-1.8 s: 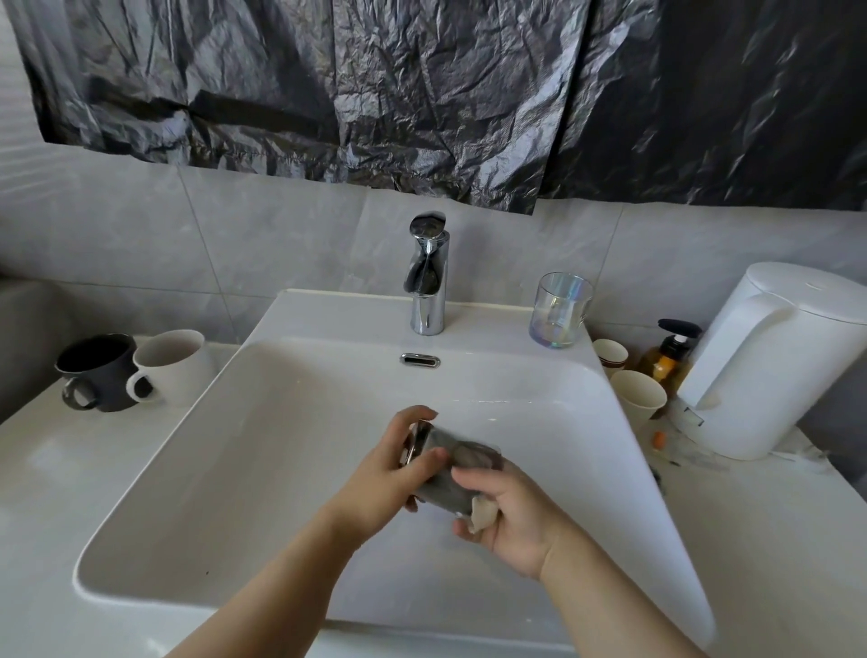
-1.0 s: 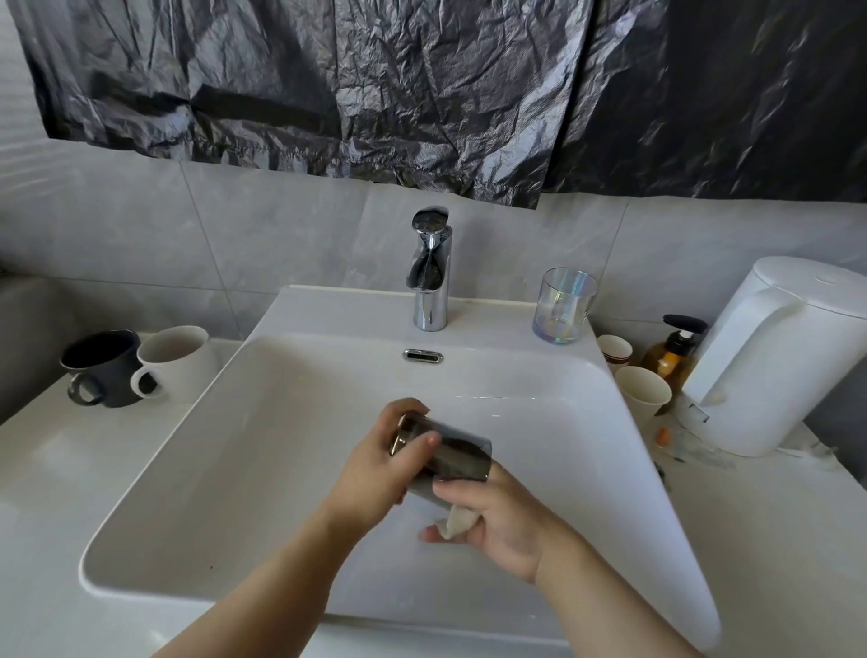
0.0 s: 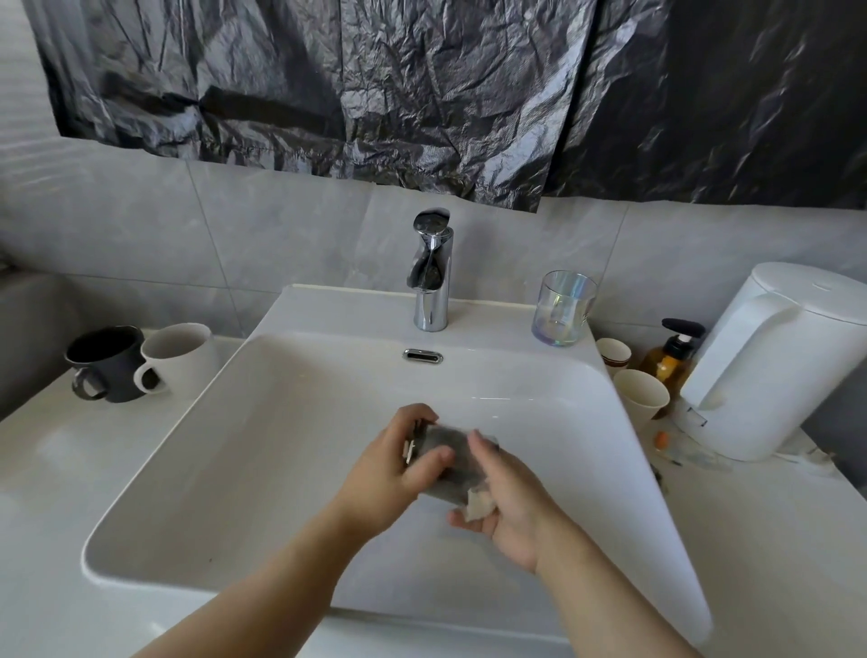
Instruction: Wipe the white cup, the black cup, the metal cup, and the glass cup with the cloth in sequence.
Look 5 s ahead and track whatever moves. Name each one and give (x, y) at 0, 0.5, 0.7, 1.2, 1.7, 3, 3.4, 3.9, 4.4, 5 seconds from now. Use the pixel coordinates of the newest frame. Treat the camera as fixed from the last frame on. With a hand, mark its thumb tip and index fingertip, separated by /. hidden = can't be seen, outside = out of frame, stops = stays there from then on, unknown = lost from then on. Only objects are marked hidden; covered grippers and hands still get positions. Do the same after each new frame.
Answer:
smoky gray cup: (452, 465) (447, 456) (445, 445) (478, 488) (421, 447) (56, 415) (80, 418) stops
cream patterned cloth: (477, 499) (486, 484) (528, 448) (517, 498) (455, 456) (95, 434) (128, 432) (111, 427) (243, 412) (587, 489)
left hand: (453, 443)/(439, 421) (457, 442)/(433, 423) (440, 432)/(413, 407) (498, 508)/(482, 445) (406, 412)/(425, 442) (68, 437)/(48, 399) (91, 445)/(75, 410) (48, 424)/(28, 388) (182, 357)/(177, 354) (508, 418)/(517, 422)
right hand: (458, 431)/(432, 440) (478, 420)/(475, 444) (562, 413)/(526, 421) (498, 446)/(496, 458) (444, 451)/(445, 427) (101, 405)/(86, 382) (136, 406)/(126, 386) (123, 399)/(109, 377) (256, 373)/(241, 346) (595, 450)/(585, 422)

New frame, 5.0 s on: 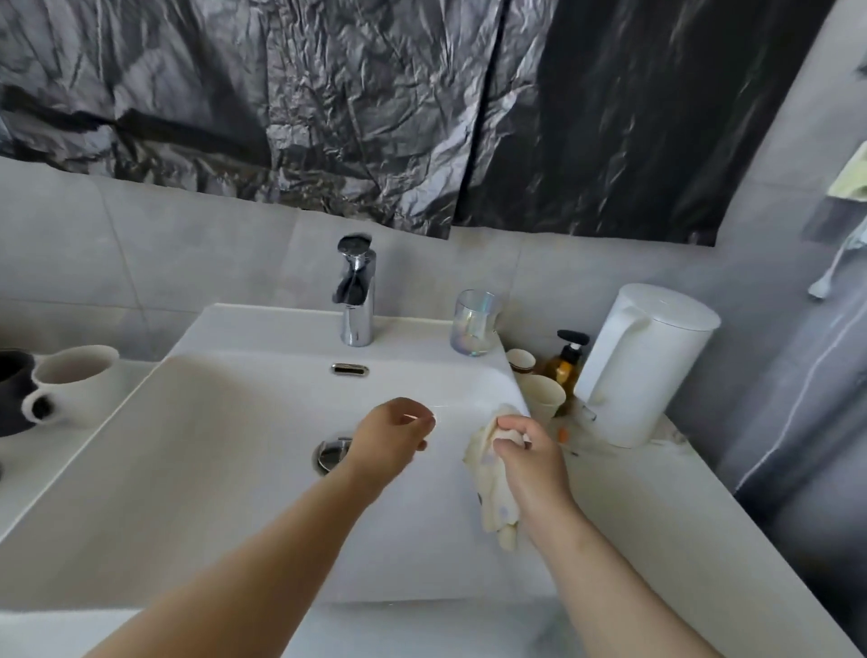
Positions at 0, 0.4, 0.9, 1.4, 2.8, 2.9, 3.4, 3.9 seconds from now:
clear iridescent glass: (474, 322) (474, 322) (478, 326) (409, 407) (348, 450) (361, 446) (389, 454) (356, 447)
cream patterned cloth: (493, 475) (499, 431) (493, 413) (450, 454) (431, 475) (430, 466) (420, 452) (367, 443)
left hand: (426, 419)/(434, 421) (461, 368)/(457, 355) (487, 334)/(468, 322) (409, 394)/(383, 387) (383, 433)/(354, 409) (382, 415)/(373, 434) (382, 408)/(398, 428) (351, 408)/(376, 428)
right hand: (499, 440)/(490, 417) (512, 404)/(505, 381) (499, 387)/(495, 365) (454, 420)/(450, 403) (443, 443)/(445, 433) (440, 437)/(445, 424) (399, 413)/(399, 396) (367, 433)/(352, 424)

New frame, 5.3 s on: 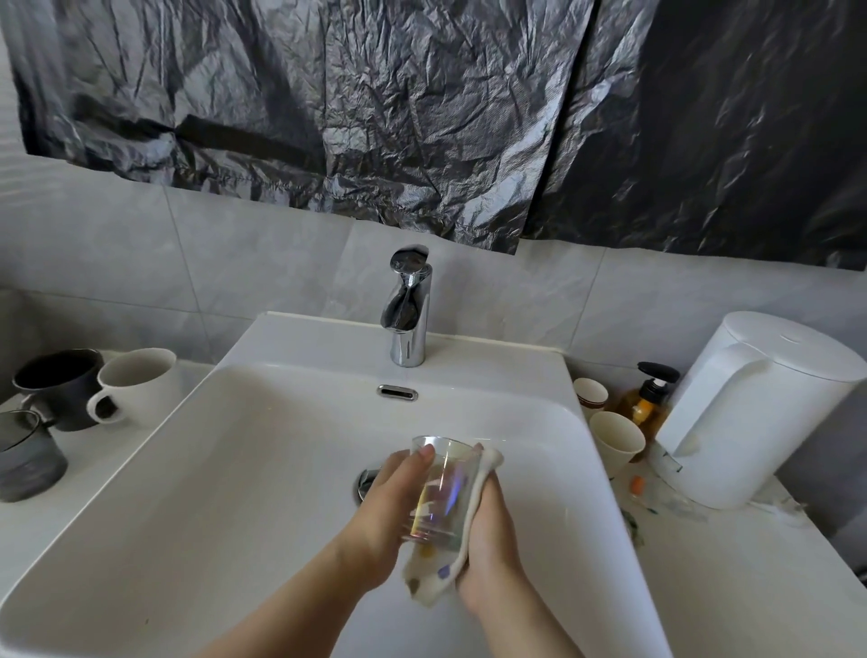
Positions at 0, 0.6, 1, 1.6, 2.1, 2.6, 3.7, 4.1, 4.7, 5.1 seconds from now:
clear iridescent glass: (439, 491) (442, 501) (439, 504) (419, 500) (418, 495) (425, 495) (431, 485) (424, 470) (430, 535) (404, 572)
cream patterned cloth: (457, 536) (465, 535) (466, 531) (439, 499) (439, 501) (448, 514) (466, 533) (453, 524) (506, 477) (429, 568)
left hand: (432, 444)/(446, 461) (452, 465)/(452, 465) (434, 459)/(460, 477) (412, 436)/(439, 462) (401, 433)/(447, 462) (431, 444)/(455, 460) (426, 454)/(409, 445) (449, 484)/(414, 430) (447, 490)/(449, 501) (450, 530)/(439, 539)
right hand: (479, 438)/(420, 454) (464, 452)/(435, 462) (483, 445)/(445, 452) (428, 460)/(455, 419) (437, 455)/(454, 420) (454, 454)/(454, 425) (471, 450)/(433, 459) (472, 460)/(446, 468) (520, 445)/(504, 446) (413, 590)/(410, 569)

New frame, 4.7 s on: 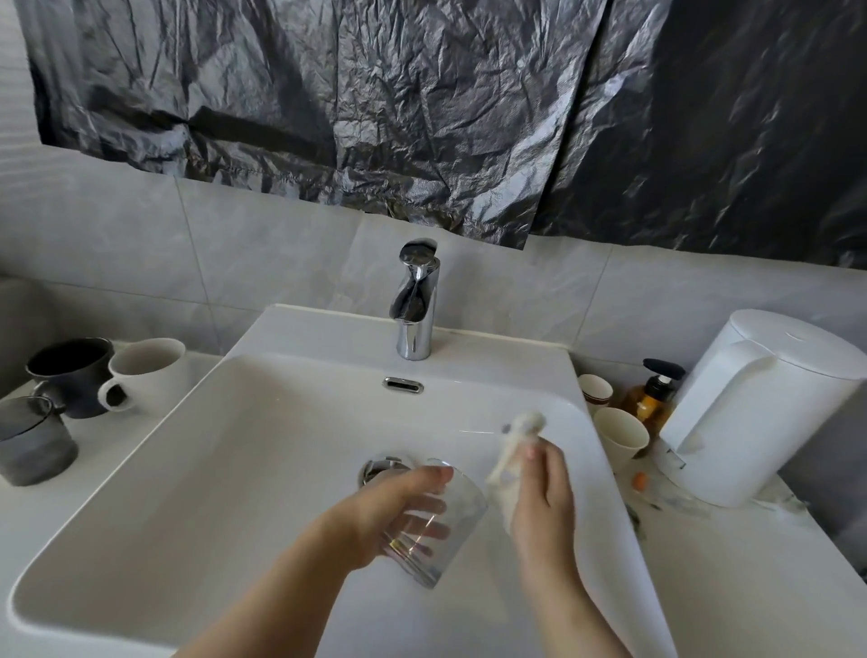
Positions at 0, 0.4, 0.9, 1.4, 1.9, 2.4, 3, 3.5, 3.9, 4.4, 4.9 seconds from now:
clear iridescent glass: (435, 524) (409, 560) (433, 486) (440, 507) (458, 488) (469, 497) (466, 485) (431, 474) (431, 482) (453, 502) (465, 497)
cream patterned cloth: (511, 468) (433, 556) (472, 525) (435, 512) (464, 496) (472, 503) (463, 495) (444, 502) (434, 506) (448, 509) (473, 505)
left hand: (452, 479)/(453, 492) (454, 518)/(443, 528) (421, 441)/(431, 474) (425, 448)/(435, 479) (456, 456)/(452, 440) (460, 459)/(464, 439) (446, 450)/(453, 461) (399, 423)/(414, 467) (398, 428)/(395, 481) (444, 452)/(458, 450) (436, 442)/(452, 445)
right hand: (524, 437)/(509, 438) (417, 577)/(414, 556) (453, 504)/(465, 466) (405, 565)/(401, 467) (430, 524)/(432, 472) (448, 522)/(441, 477) (443, 516)/(435, 469) (462, 517)/(451, 499) (413, 582)/(399, 495) (447, 535)/(425, 476) (481, 473)/(453, 474)

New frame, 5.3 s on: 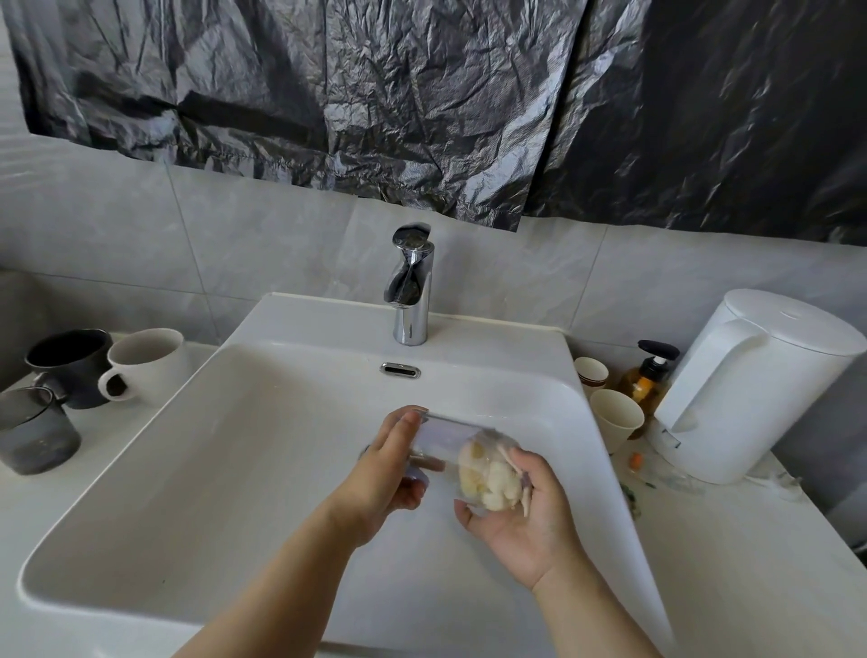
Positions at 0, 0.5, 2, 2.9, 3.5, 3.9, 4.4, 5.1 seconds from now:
clear iridescent glass: (454, 457) (445, 440) outside (83, 447) (65, 453) stops
cream patterned cloth: (490, 478) (495, 475) (63, 438) (88, 461) outside outside outside hidden
left hand: (413, 410)/(433, 417) (441, 455)/(426, 432) outside (94, 475)/(72, 416) outside/(3, 476) outside outside (33, 366)/(46, 345)
right hand: (498, 449)/(482, 440) (493, 444)/(487, 435) (53, 414)/(70, 411) (91, 439)/(96, 439) outside outside outside (76, 376)/(66, 385)

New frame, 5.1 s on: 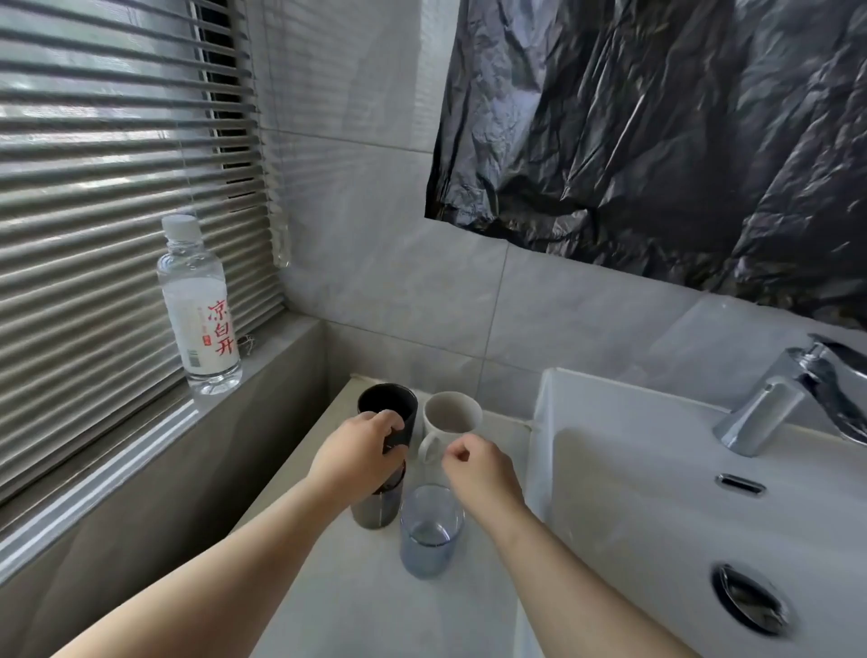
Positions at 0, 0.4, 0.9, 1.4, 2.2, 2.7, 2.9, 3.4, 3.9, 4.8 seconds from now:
smoky gray cup: (378, 499) (378, 499) (378, 499) (378, 499) (378, 499) (378, 499) (380, 483) (379, 478) (357, 426) (373, 370)
clear iridescent glass: (431, 530) (431, 530) (431, 530) (431, 530) (431, 530) (431, 530) (427, 532) (431, 511) (407, 437) (415, 381)
black mug: (389, 410) (388, 418) (410, 416) (456, 403) stops
white mug: (451, 421) (453, 419) (468, 423) (512, 419) stops
left hand: (405, 436)/(401, 412) (376, 432)/(368, 452) (396, 432)/(400, 446) (439, 418)/(444, 425) (445, 403)/(440, 414) (386, 458)/(375, 420) (397, 504)/(364, 448) (385, 497)/(355, 460) (364, 443)/(335, 416) (382, 378)/(356, 365)
right hand: (454, 455)/(445, 463) (416, 443)/(421, 453) (455, 444)/(459, 456) (500, 429)/(491, 442) (497, 433)/(499, 437) (429, 504)/(460, 473) (402, 548)/(437, 494) (414, 516)/(443, 485) (391, 438)/(413, 427) (393, 387)/(415, 388)

